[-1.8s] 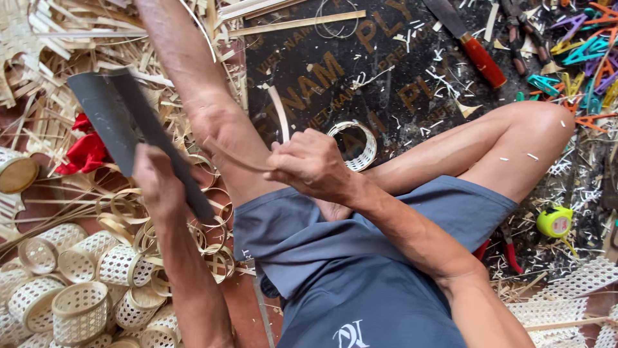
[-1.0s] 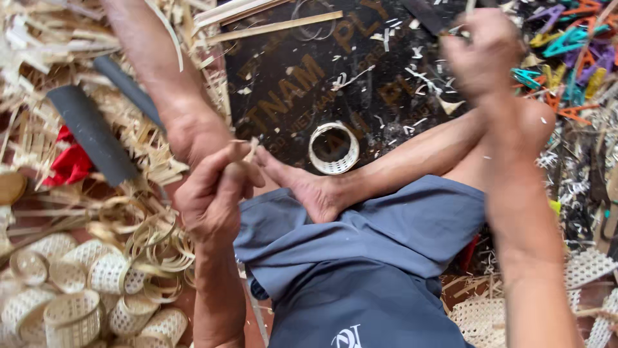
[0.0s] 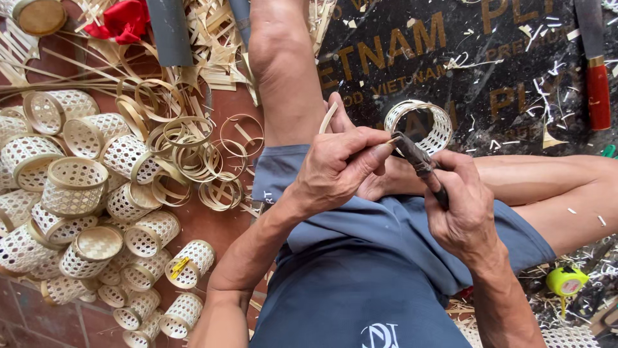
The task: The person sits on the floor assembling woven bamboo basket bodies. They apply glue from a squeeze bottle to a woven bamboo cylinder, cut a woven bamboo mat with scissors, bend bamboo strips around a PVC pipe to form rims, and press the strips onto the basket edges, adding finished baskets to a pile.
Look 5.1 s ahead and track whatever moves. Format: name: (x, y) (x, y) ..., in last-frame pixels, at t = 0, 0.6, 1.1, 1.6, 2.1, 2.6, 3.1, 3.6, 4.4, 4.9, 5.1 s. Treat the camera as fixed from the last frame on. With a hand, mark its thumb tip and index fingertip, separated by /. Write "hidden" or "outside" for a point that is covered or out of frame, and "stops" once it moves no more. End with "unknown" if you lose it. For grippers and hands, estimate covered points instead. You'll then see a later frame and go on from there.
curved bamboo rim strip: (330, 120) (332, 124) (322, 120) (326, 123) (357, 172) (304, 149) (403, 120) (414, 134) (340, 101) (362, 102) (349, 102)
dark metal pliers: (422, 166) (403, 183) (401, 188) (397, 195) (407, 190) (426, 189) (454, 155) (441, 164) (415, 196) (411, 202) (426, 201)
left hand: (384, 152)/(391, 142) (373, 167)/(371, 163) (373, 174)/(371, 167) (373, 187)/(369, 179) (338, 157)/(336, 152) (245, 62)/(259, 29) (386, 135)/(401, 114) (400, 145)/(411, 128) (390, 184)/(394, 175) (372, 198)/(380, 189) (389, 169)/(370, 178)
right hand: (432, 183)/(433, 174) (411, 225)/(411, 223) (405, 230)/(408, 228) (412, 239)/(413, 236) (411, 234)/(412, 232) (423, 196)/(421, 192) (441, 177)/(450, 160) (436, 179)/(444, 179) (420, 243)/(422, 239) (418, 237)/(411, 235) (411, 228)/(406, 224)

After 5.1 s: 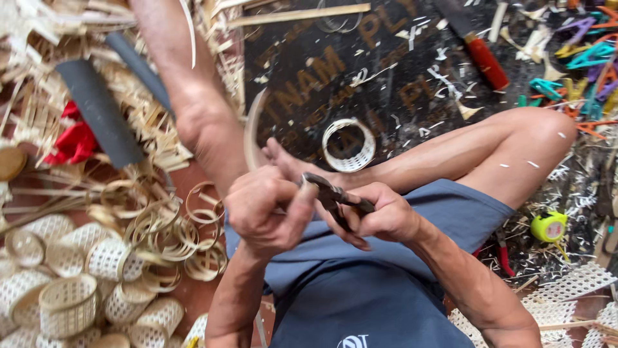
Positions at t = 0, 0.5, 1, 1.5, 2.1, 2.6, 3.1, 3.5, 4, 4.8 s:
curved bamboo rim strip: (251, 140) (287, 146) (302, 158) (327, 172) (333, 203) (339, 222) (352, 216) (365, 232) (369, 209) outside
thin bamboo sliver: hidden hidden hidden hidden hidden hidden hidden hidden (445, 261) outside
dark metal pliers: (334, 197) (389, 134) (438, 78) (482, 28) stops
red-handled knife: (471, 39) (471, 39) (427, 12) (387, 197) (367, 220) (369, 234) (384, 237) (390, 250) (372, 211) (405, 60)
left hand: (308, 181)/(295, 194) (276, 162)/(272, 145) (293, 166)/(292, 143) (317, 176)/(318, 158) (317, 209)/(326, 188) (328, 226)/(336, 208) (337, 207)/(340, 190) (327, 192)/(332, 179) (334, 174)/(332, 160) outside/(280, 2)
right hand: (363, 224)/(360, 222) (495, 27)/(493, 6) (434, 16)/outside (388, 176)/(350, 154) (400, 235)/(358, 206) (402, 246)/(369, 209) (408, 255)/(379, 223) (382, 241)/(359, 224) (386, 225)/(362, 184) (407, 34)/outside

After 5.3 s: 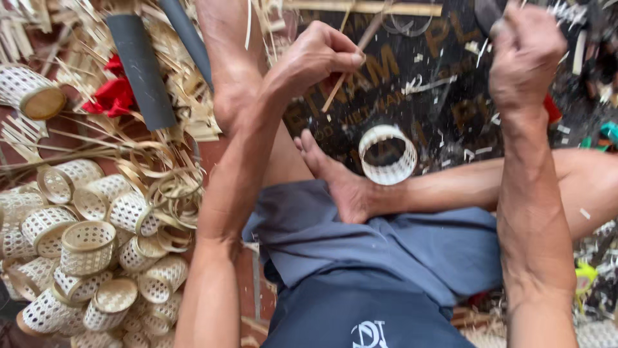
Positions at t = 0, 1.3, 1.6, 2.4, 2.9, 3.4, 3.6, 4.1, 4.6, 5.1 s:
curved bamboo rim strip: (369, 34) (463, 171) (459, 175) (485, 201) (450, 201) (447, 239) (410, 196) (391, 146) stops
red-handled knife: (517, 60) (529, 143) stops
woven bamboo cylinder: (387, 155) (373, 130) (386, 141) (395, 163) (393, 169) (393, 169) (393, 169) (390, 165) stops
left hand: (368, 58)/(366, 63) (358, 126)/(356, 106) (366, 158)/(350, 132) (379, 146)/(383, 136) (347, 178)/(360, 168) (339, 270)/(355, 262) (360, 247)/(369, 239) (363, 216)/(379, 196) (387, 203)/(385, 193) (384, 202)/(382, 193)
right hand: (496, 22)/(501, 8) (584, 174)/(568, 196) (570, 169)/(554, 187) (592, 205)/(576, 209) (566, 204)/(542, 203) (571, 229)/(541, 241) (439, 260)/(444, 248) (404, 210)/(403, 199) stops

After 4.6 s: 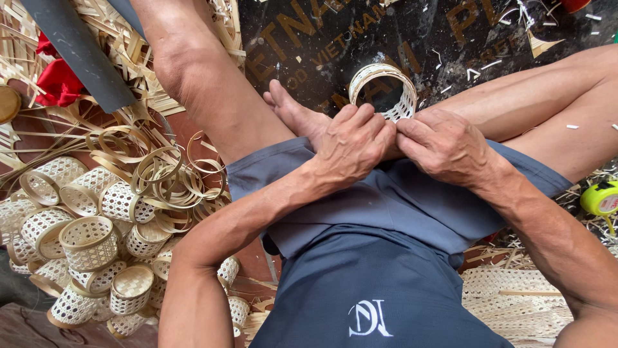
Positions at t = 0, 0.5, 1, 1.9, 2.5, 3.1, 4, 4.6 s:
curved bamboo rim strip: (382, 73) (381, 76) (378, 78) (395, 87) (406, 92) (387, 162) (364, 122) (370, 142)
woven bamboo cylinder: (382, 95) (381, 97) (378, 99) (387, 103) (396, 103) (373, 162) (358, 150) (361, 155)
bamboo ring: hidden hidden hidden hidden hidden (361, 136) (347, 142) (347, 142)
left hand: (386, 145)/(383, 133) (383, 144)/(380, 134) (384, 141)/(376, 133) (294, 94)/(309, 95) (319, 91)/(319, 88) (345, 238)/(355, 218) (342, 202)/(354, 185) (348, 214)/(361, 194)
right hand: (408, 147)/(402, 133) (410, 148)/(403, 135) (408, 152)/(404, 141) (391, 139)/(390, 131) (409, 144)/(409, 143) (418, 220)/(393, 200) (386, 200)/(380, 180) (381, 210)/(376, 194)

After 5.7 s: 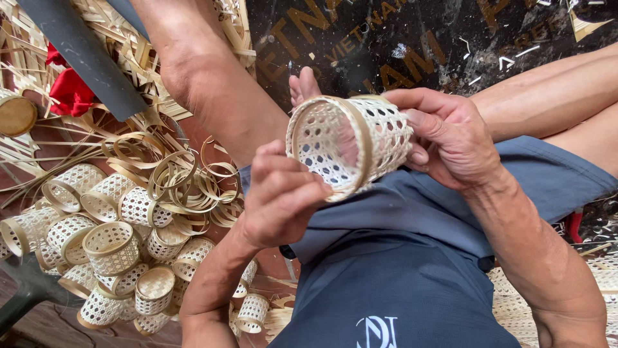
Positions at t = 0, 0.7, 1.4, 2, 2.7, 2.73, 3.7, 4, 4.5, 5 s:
curved bamboo rim strip: (361, 145) (378, 69) (399, 141) (385, 187) (378, 191) (379, 191) (381, 197) (375, 178) (383, 122) (513, 16)
woven bamboo cylinder: (350, 145) (378, 101) (395, 147) (378, 182) (373, 194) (374, 194) (374, 195) (370, 188) (379, 150) (410, 80)
bamboo ring: (379, 101) (420, 51) hidden hidden hidden hidden hidden hidden hidden outside
left hand: (327, 195)/(328, 187) (356, 168)/(371, 143) (357, 218)/(378, 197) (360, 249)/(372, 222) (355, 256)/(354, 240) (355, 257)/(354, 241) (359, 260)/(353, 248) (354, 246)/(358, 228) (360, 194)/(370, 178) (371, 129)/(393, 106)
right hand: (416, 115)/(389, 104) (456, 37)/(445, 44) (416, 193)/(405, 183) (413, 235)/(403, 225) (416, 238)/(408, 231) (415, 238)/(408, 231) (410, 234)/(410, 230) (406, 230)/(396, 217) (403, 202)/(409, 193) (601, 47)/(601, 35)

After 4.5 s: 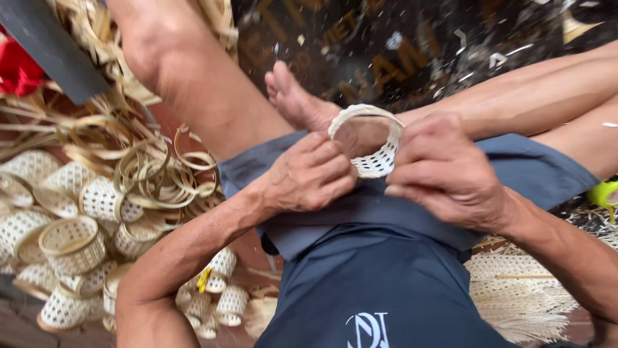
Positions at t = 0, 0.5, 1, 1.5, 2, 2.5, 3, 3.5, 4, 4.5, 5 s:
curved bamboo rim strip: (370, 112) (510, 5) (386, 187) (362, 67) (346, 60) (326, 58) (338, 67) (345, 113) (430, 205) (494, 152) (452, 141)
woven bamboo cylinder: (367, 141) (399, 68) (397, 79) (397, 79) (397, 79) (397, 79) (397, 79) (397, 79) (397, 79) (387, 81) (395, 79)
red-handled pruning shears: (548, 217) (548, 217) (548, 217) (473, 200) (508, 215) (438, 203) (442, 218) (472, 218) (501, 218) (530, 218) hidden
left hand: (344, 185)/(356, 170) (357, 119)/(379, 95) (378, 188)/(396, 160) (386, 146)/(394, 134) (435, 162)/(437, 149) (425, 170)/(427, 160) (419, 173)/(418, 162) (192, 262)/(219, 252) (254, 280)/(280, 276) (346, 120)/(357, 99) (331, 135)/(339, 105)
right hand: (389, 195)/(395, 186) (592, 44)/(593, 31) (433, 181)/(455, 180) (494, 199)/(538, 191) (485, 214)/(521, 191) (428, 217)/(468, 169) (456, 218)/(480, 191) (508, 193)/(545, 179) (567, 213)/(540, 184) outside (597, 128)/(569, 126)

